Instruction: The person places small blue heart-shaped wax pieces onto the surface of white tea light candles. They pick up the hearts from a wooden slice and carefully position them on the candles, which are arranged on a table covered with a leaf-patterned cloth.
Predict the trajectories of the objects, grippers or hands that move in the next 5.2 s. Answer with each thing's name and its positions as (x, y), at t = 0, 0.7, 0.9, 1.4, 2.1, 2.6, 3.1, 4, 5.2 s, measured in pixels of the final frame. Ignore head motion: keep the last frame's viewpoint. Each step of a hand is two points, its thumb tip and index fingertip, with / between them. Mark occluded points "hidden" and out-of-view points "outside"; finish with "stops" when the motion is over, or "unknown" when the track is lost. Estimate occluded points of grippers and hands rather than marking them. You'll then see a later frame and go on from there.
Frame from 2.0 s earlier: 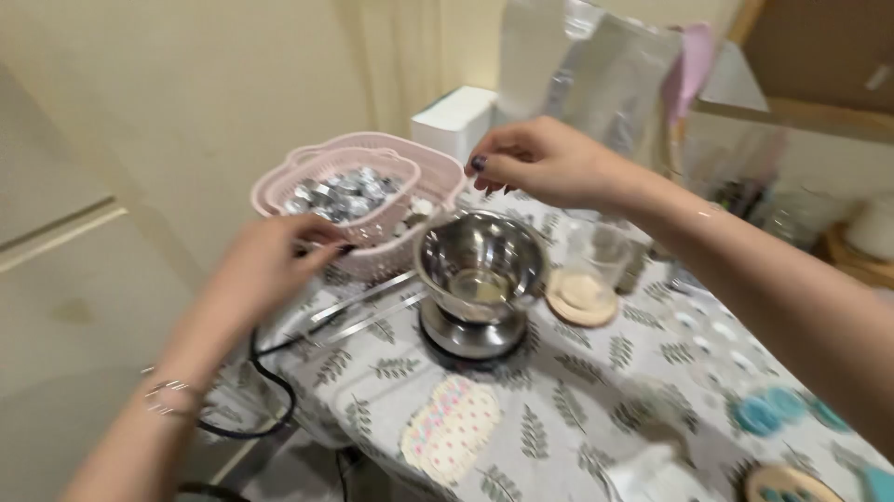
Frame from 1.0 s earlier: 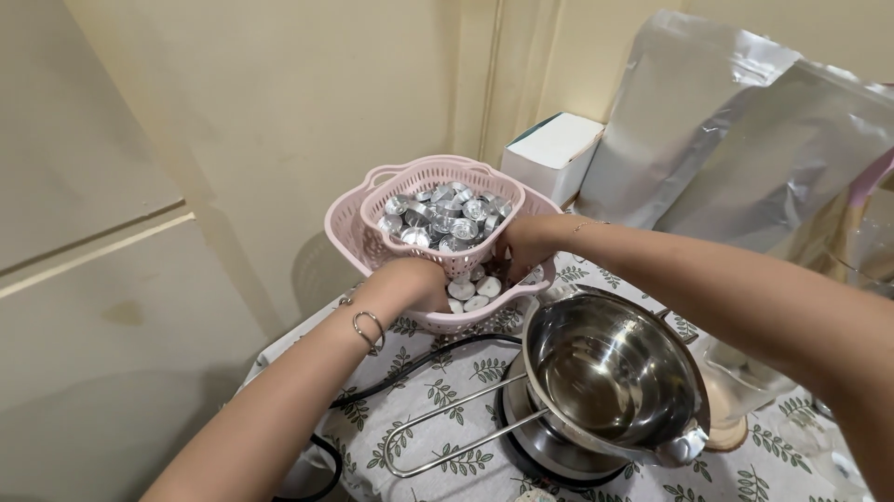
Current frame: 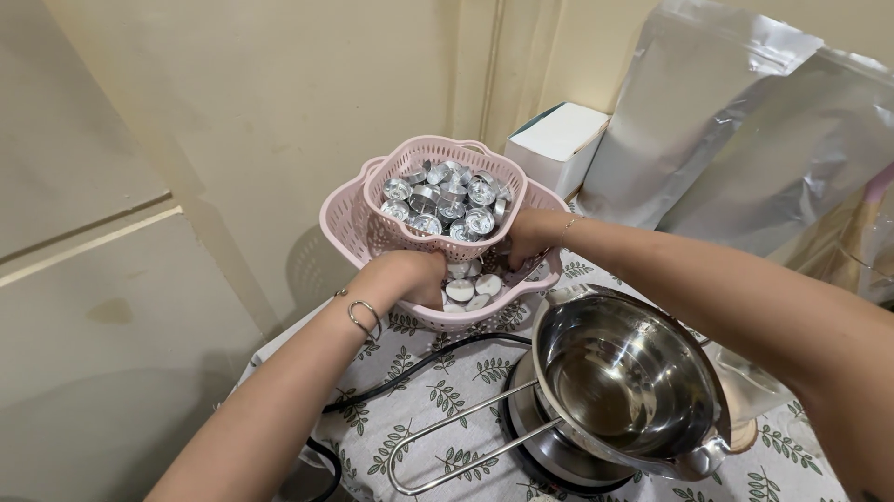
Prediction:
small pink basket of foil cups: (446, 197) (447, 194) (449, 197) (444, 195) (444, 192) (440, 190) (440, 193) (435, 190) (440, 179)
left hand: (438, 317)/(441, 276) (461, 311)/(454, 288) (469, 310)/(438, 293) (460, 307)/(473, 281) (449, 300)/(473, 281) (450, 303)/(468, 279) (447, 308)/(465, 283) (448, 293)/(449, 284) (440, 297)/(445, 273)
right hand: (517, 270)/(509, 251) (519, 240)/(514, 225) (522, 245)/(512, 229) (515, 250)/(508, 234) (517, 251)/(510, 235) (516, 251)/(509, 235) (520, 247)/(513, 227) (534, 242)/(527, 218) (443, 264)/(463, 279)

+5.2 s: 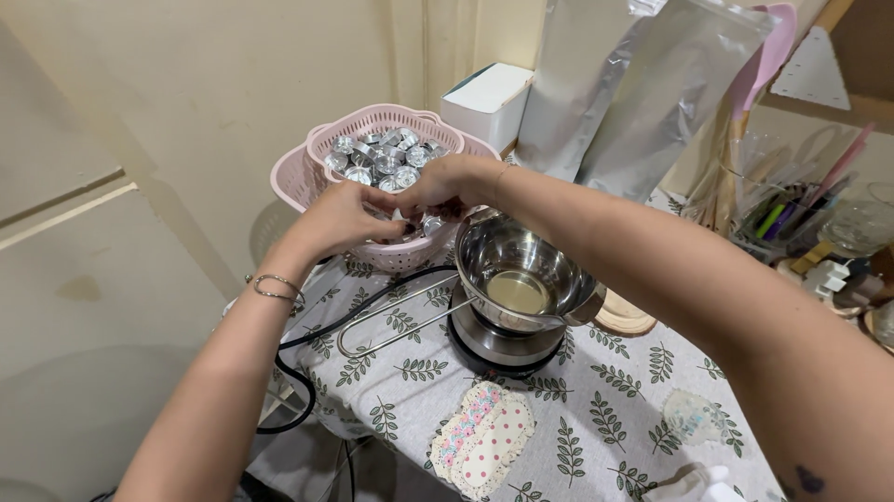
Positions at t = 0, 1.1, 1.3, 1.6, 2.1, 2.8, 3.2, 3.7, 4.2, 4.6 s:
white tea light candle: hidden (735, 500) outside outside outside stops
white tea light candle: hidden (781, 485) outside outside outside stops
black tweezers: hidden (632, 417) (632, 417) (632, 417) (703, 494) outside outside stops
square tray of blue wax: hidden (849, 376) (849, 376) (849, 376) (849, 376) (849, 376) (849, 376) (849, 376) outside outside
left hand: (394, 232)/(399, 214) outside/(859, 495) outside/(876, 494) outside outside outside outside outside outside outside
right hand: (397, 208)/(417, 221) (843, 494)/(811, 490) outside outside outside outside outside outside outside outside

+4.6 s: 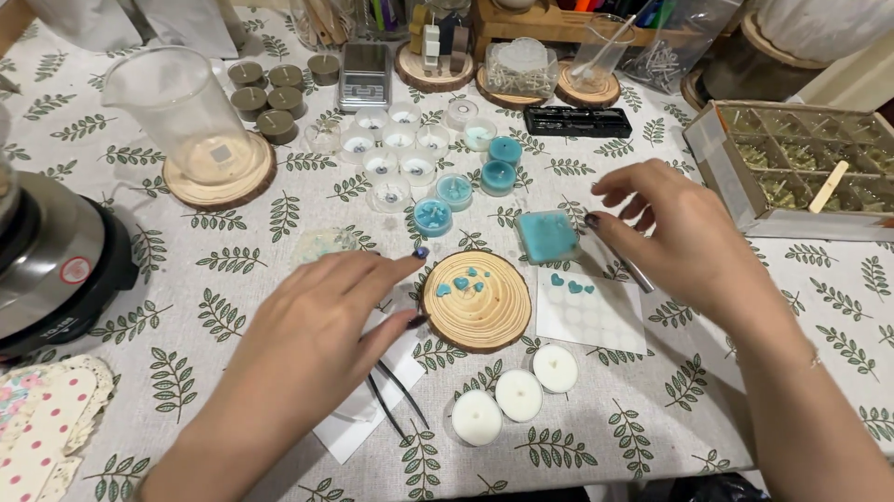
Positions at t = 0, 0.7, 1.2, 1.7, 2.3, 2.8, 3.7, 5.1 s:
small blue wax heart: (461, 283) (461, 280) (460, 295) (460, 301) (462, 313) (463, 323) (457, 336) (490, 232)
left hand: (410, 318)/(410, 258) (379, 285)/(381, 248) (380, 290)/(385, 253) (379, 286)/(381, 248) (370, 283)/(374, 248) (372, 283)/(375, 246) (380, 294)/(386, 255) (460, 248)/(468, 271)
right hand: (594, 223)/(594, 198) (474, 301)/(466, 272) (479, 311)/(469, 290) (479, 315)/(466, 291) (479, 336)/(473, 320) (485, 336)/(470, 310) (479, 351)/(472, 327) (609, 216)/(617, 213)

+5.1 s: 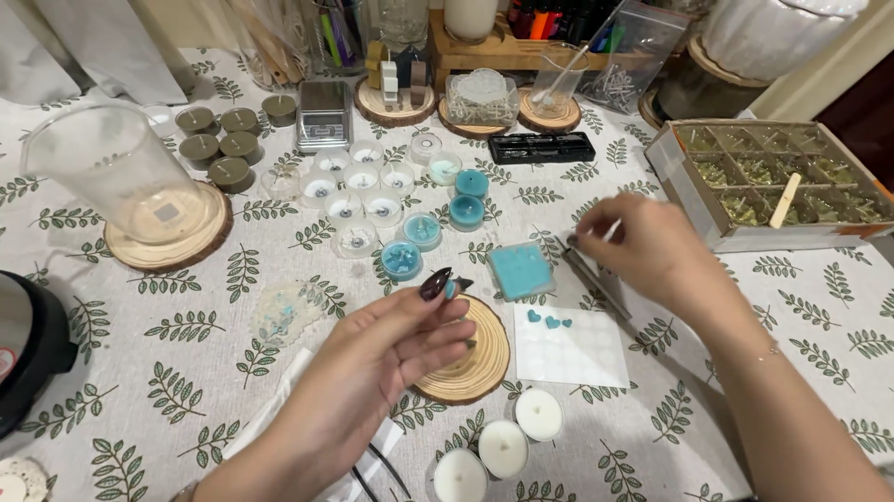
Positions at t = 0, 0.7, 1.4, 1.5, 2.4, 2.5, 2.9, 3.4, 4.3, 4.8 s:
small blue wax heart: (451, 289) (476, 306) (472, 303) (473, 307) (484, 313) (487, 313) (477, 342) (454, 346) (472, 340) (474, 339)
silver craft knife: (592, 278) (513, 284) (516, 308) (520, 317) (516, 317) (515, 319) (578, 230) (510, 293) (504, 312) (518, 337)
left hand: (425, 296)/(436, 320) (443, 317)/(478, 323) (436, 310)/(473, 314) (443, 314)/(477, 320) (450, 329)/(482, 317) (454, 328)/(486, 317) (449, 361)/(455, 339) (437, 365)/(441, 332) (464, 377)/(448, 318) (447, 340)/(472, 384)
right hand: (577, 242)/(584, 237) (542, 295)/(510, 266) (507, 340)/(498, 269) (500, 340)/(495, 278) (524, 335)/(489, 288) (521, 337)/(490, 289) (583, 235)/(584, 161) (511, 323)/(483, 297) (494, 343)/(475, 340) (506, 350)/(481, 320)

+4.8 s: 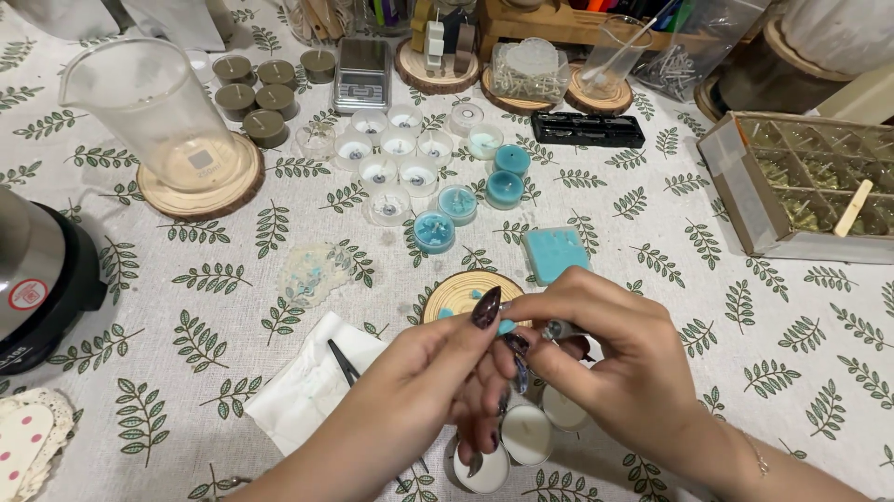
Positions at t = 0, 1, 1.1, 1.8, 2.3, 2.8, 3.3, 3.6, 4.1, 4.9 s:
silver craft knife: (555, 332) (537, 341) (537, 339) (530, 335) (531, 327) (523, 334) stops
left hand: (478, 326)/(500, 374) (475, 316)/(505, 316) (476, 316)/(506, 316) (472, 315)/(506, 325) (479, 331)/(516, 341) (473, 324)/(505, 348) (475, 333)/(514, 321) (474, 332)/(514, 326) (481, 334)/(513, 355) (480, 334)/(511, 349)
right hand: (538, 344)/(515, 309) (540, 352)/(508, 282) (536, 351)/(507, 282) (542, 348)/(508, 294) (547, 343)/(509, 299) stops

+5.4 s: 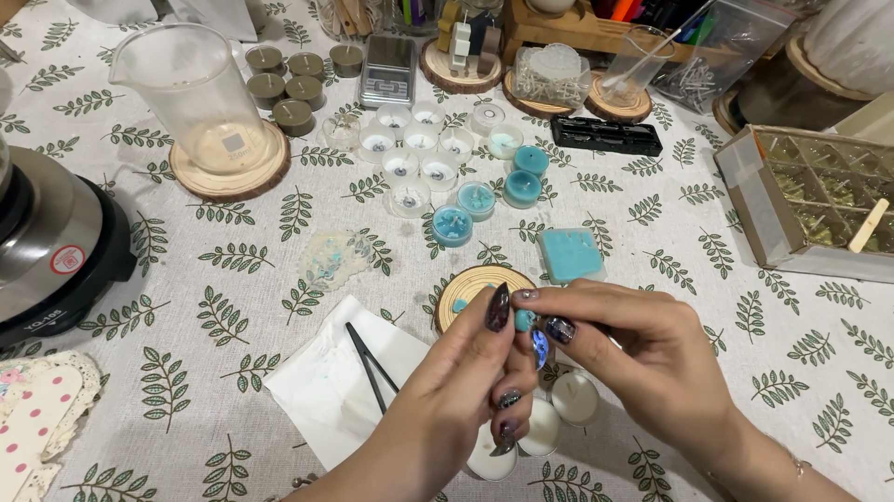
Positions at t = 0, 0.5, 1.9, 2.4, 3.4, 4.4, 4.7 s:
small blue wax heart: (524, 319) (515, 313) (452, 268) (410, 139) (449, 203) (500, 260) (503, 262)
silver craft knife: (548, 323) (544, 314) (555, 301) (507, 212) (539, 222) (547, 270) (544, 272)
left hand: (503, 325)/(533, 341) (495, 309)/(526, 326) (430, 268)/(457, 284) (390, 139)/(416, 160) (429, 196)/(446, 214) (474, 250)/(499, 265) (476, 253)/(502, 266)
right hand: (568, 333)/(533, 304) (567, 328)/(523, 302) (547, 310)/(509, 279) (498, 218)/(469, 189) (526, 230)/(504, 190) (555, 279)/(529, 240) (557, 283)/(531, 250)

